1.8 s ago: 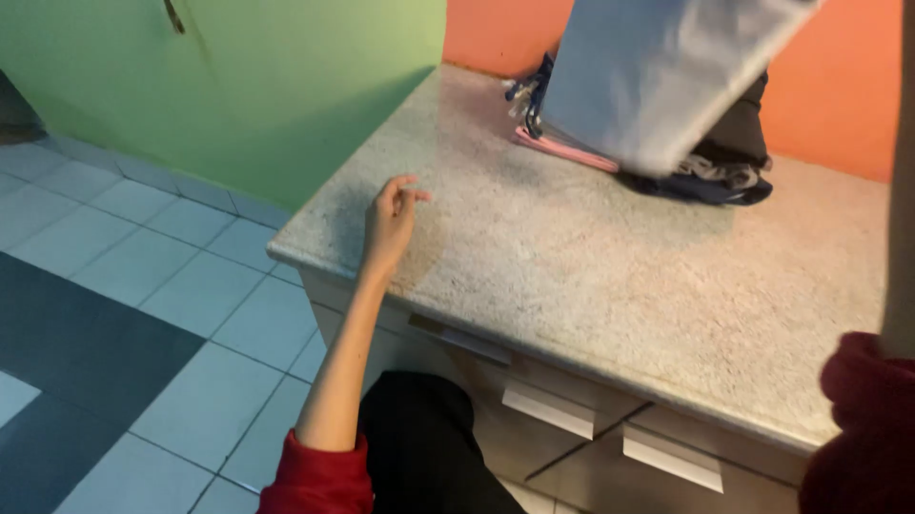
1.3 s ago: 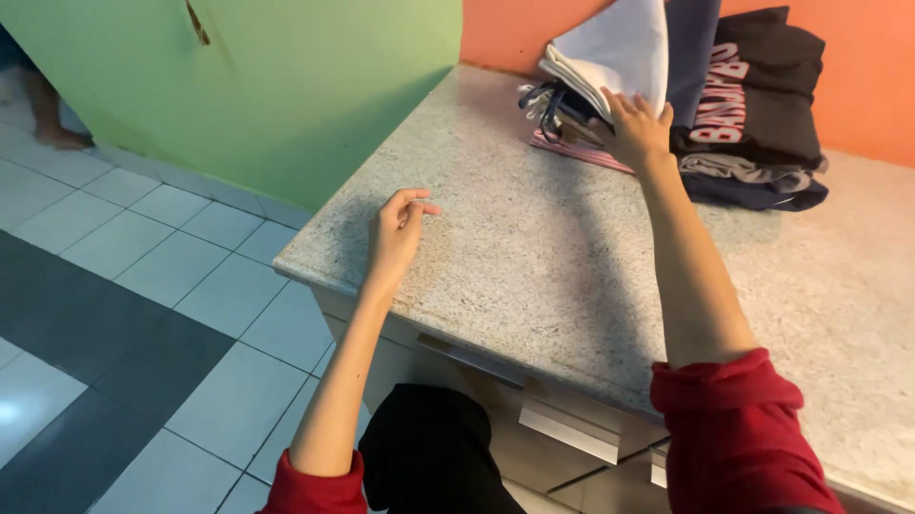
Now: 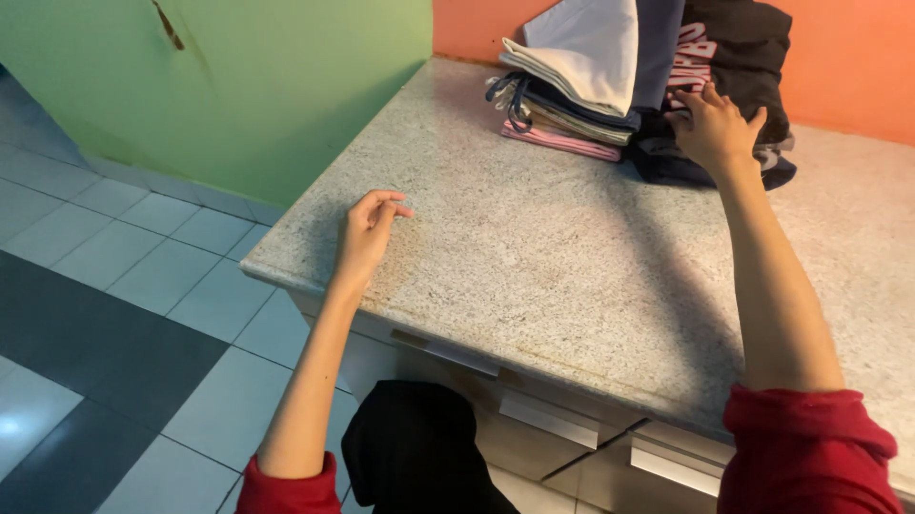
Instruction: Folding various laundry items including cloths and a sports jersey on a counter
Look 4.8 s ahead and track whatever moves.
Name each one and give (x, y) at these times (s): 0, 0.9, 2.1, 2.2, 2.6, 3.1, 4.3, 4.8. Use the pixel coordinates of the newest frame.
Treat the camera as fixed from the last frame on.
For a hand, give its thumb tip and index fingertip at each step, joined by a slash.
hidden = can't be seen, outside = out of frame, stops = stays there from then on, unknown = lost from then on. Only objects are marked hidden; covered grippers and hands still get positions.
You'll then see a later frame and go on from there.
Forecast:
white folded cloth: (583, 51) (599, 61) (578, 281) (573, 283) (570, 269) (574, 272) (580, 281) (661, 152)
left hand: (393, 202)/(407, 200) (400, 205)/(414, 204) (499, 311)/(464, 262) (491, 328)/(459, 273) (518, 300)/(492, 254) (511, 355)/(525, 281) (552, 352)/(555, 359) (441, 238)/(411, 190)
right hand: (668, 115)/(674, 98) (621, 99)/(615, 117) (634, 258)/(678, 199) (631, 266)/(678, 201) (596, 369)/(558, 325) (624, 361)/(590, 313) (682, 368)/(594, 328) (866, 209)/(813, 157)

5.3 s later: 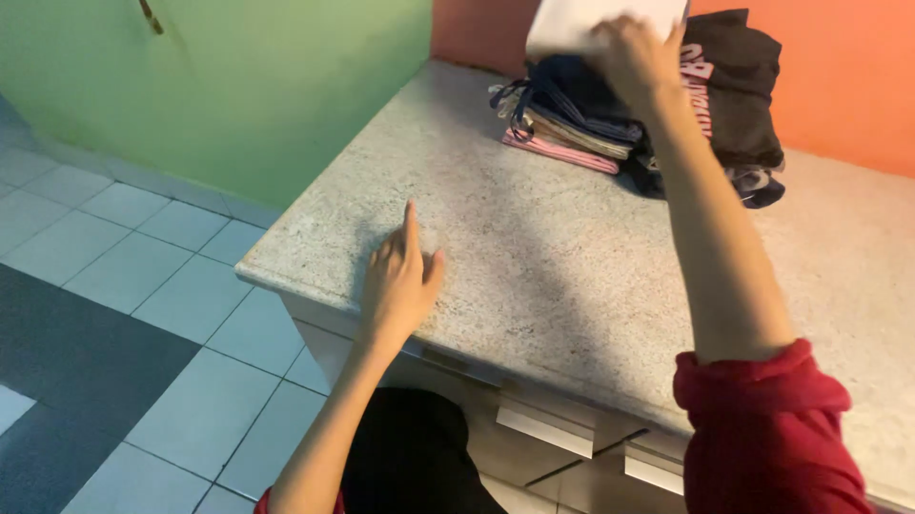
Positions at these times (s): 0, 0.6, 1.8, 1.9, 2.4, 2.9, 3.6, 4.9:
white folded cloth: (638, 127) (607, 94) stops
black and red sports jersey: (732, 89) (724, 112) (686, 409) (703, 443) (496, 333) (428, 249) (420, 344) (558, 359)
left hand: (440, 255)/(408, 204) (436, 261)/(411, 217) (648, 381)/(673, 381) (596, 301)/(608, 311) (553, 375)/(572, 292) (237, 166)/(222, 165) (392, 249)/(389, 228) (380, 258)/(394, 236)

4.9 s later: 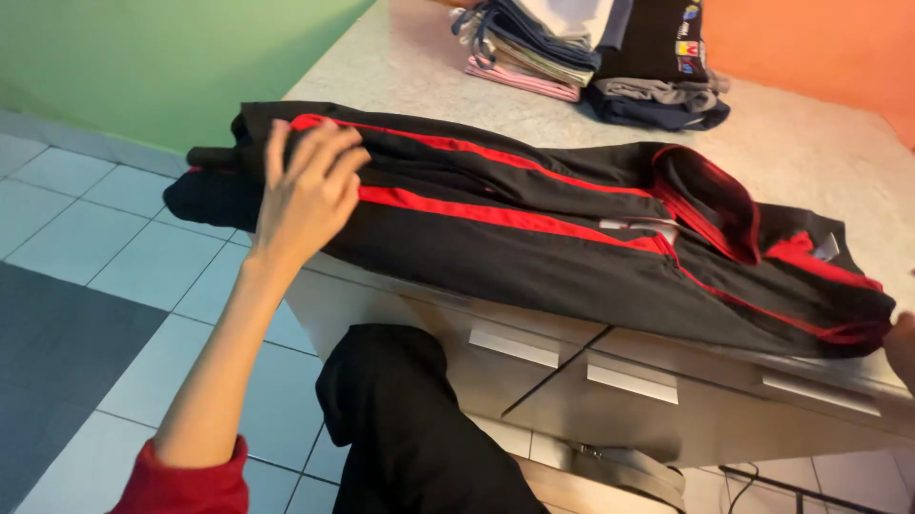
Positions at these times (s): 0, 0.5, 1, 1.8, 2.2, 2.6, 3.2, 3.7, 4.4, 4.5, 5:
black and red sports jersey: (529, 228) (524, 226) (550, 284) (556, 246) (554, 255) (548, 270) (536, 267) (536, 257) (529, 264) (530, 264) (536, 257)
left hand: (355, 177)/(367, 154) (347, 201)/(337, 197) (392, 278)/(375, 271) (245, 50)/(275, 30) (409, 167)/(388, 119) (401, 217)/(377, 169) (323, 134)/(313, 112) (368, 139)/(355, 105) (369, 134)/(353, 116) (366, 135)/(354, 117) (563, 223)/(551, 182)

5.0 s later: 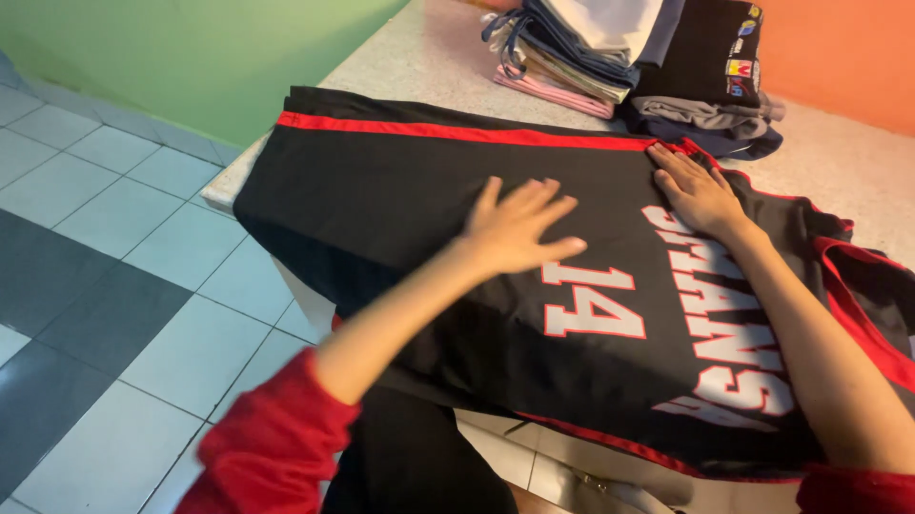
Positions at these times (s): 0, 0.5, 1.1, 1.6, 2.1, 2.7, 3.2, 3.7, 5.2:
black and red sports jersey: (550, 278) (550, 275) (561, 262) (559, 245) (563, 239) (564, 246) (570, 241) (559, 225) (560, 236)
left hand: (580, 248)/(573, 201) (422, 150)/(398, 106) (369, 140)/(348, 110) (388, 127)/(395, 68) (371, 196)/(373, 160) (401, 282)/(408, 228) (327, 343)/(302, 363) (250, 208)/(248, 179) (361, 81)/(373, 80)
right hand: (659, 171)/(649, 147) (603, 169)/(607, 131) (780, 208)/(791, 187) (777, 181)/(783, 177) (785, 290)/(777, 253) (852, 388)/(853, 359) (728, 438)/(716, 439) (890, 365)/(868, 345) (712, 146)/(697, 129)

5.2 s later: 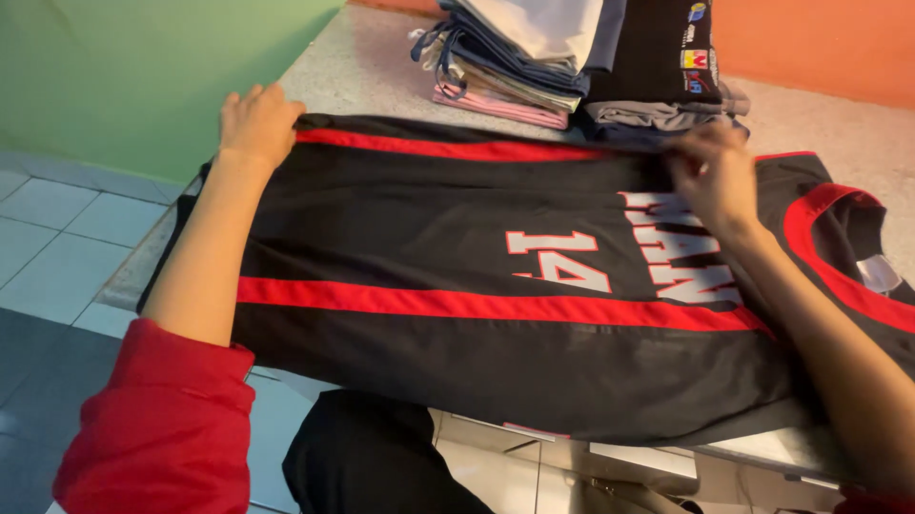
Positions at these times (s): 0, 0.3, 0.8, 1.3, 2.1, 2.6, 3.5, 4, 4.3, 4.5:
black and red sports jersey: (529, 271) (521, 275) (513, 291) (522, 310) (530, 289) (527, 300) (528, 288) (534, 290) (504, 311) (515, 304)
left hand: (282, 126)/(296, 122) (223, 123)/(231, 108) (208, 253)/(209, 240) (152, 257)/(194, 202) (93, 340)/(83, 316) (192, 370)/(196, 351) (170, 377)/(170, 368) (163, 402)/(160, 380) (151, 409)/(148, 386) (165, 402)/(135, 364)
right hand: (680, 159)/(662, 142) (701, 160)/(677, 147) (715, 286)/(689, 262) (760, 258)/(735, 241) (863, 264)/(858, 243) (860, 213)/(863, 168) unknown

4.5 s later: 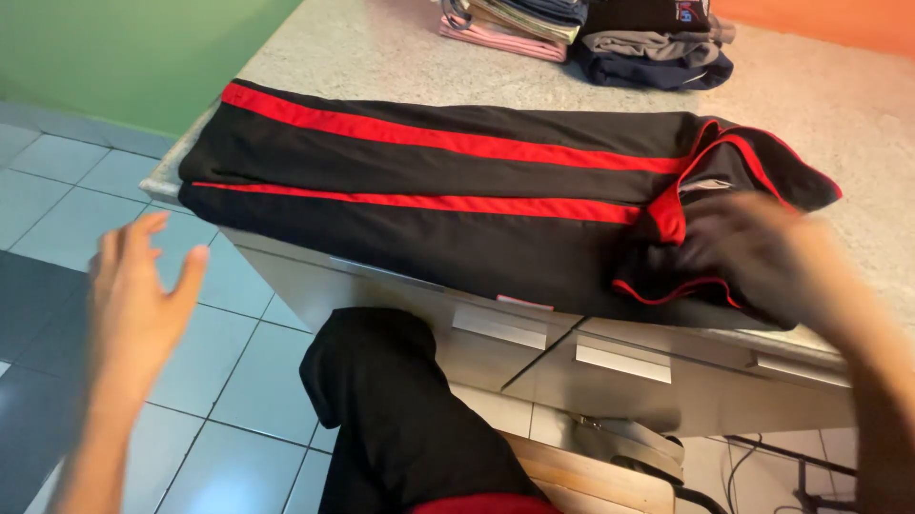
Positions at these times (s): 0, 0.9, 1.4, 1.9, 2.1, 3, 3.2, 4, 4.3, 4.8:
black and red sports jersey: (508, 203) (477, 200) (484, 202) (479, 196) (475, 196) (422, 203) (433, 207) (481, 207) (476, 208) (454, 200)
left hand: (207, 255)/(180, 223) (592, 242)/(583, 243) (620, 254)/(617, 207) (617, 210)/(629, 182) (611, 209)/(618, 181) (532, 226)/(525, 177) (557, 226)/(553, 180) (590, 104)/(551, 112) (595, 95)/(596, 88) (527, 117)/(507, 71)
right hand: (708, 233)/(695, 225) (568, 97)/(558, 83) (746, 162)/(732, 137) (746, 288)/(772, 274) (736, 235)/(733, 202) (582, 245)/(596, 179) (601, 238)/(612, 175) (603, 347)/(602, 258) (661, 306)/(638, 240) (568, 324)/(573, 257)

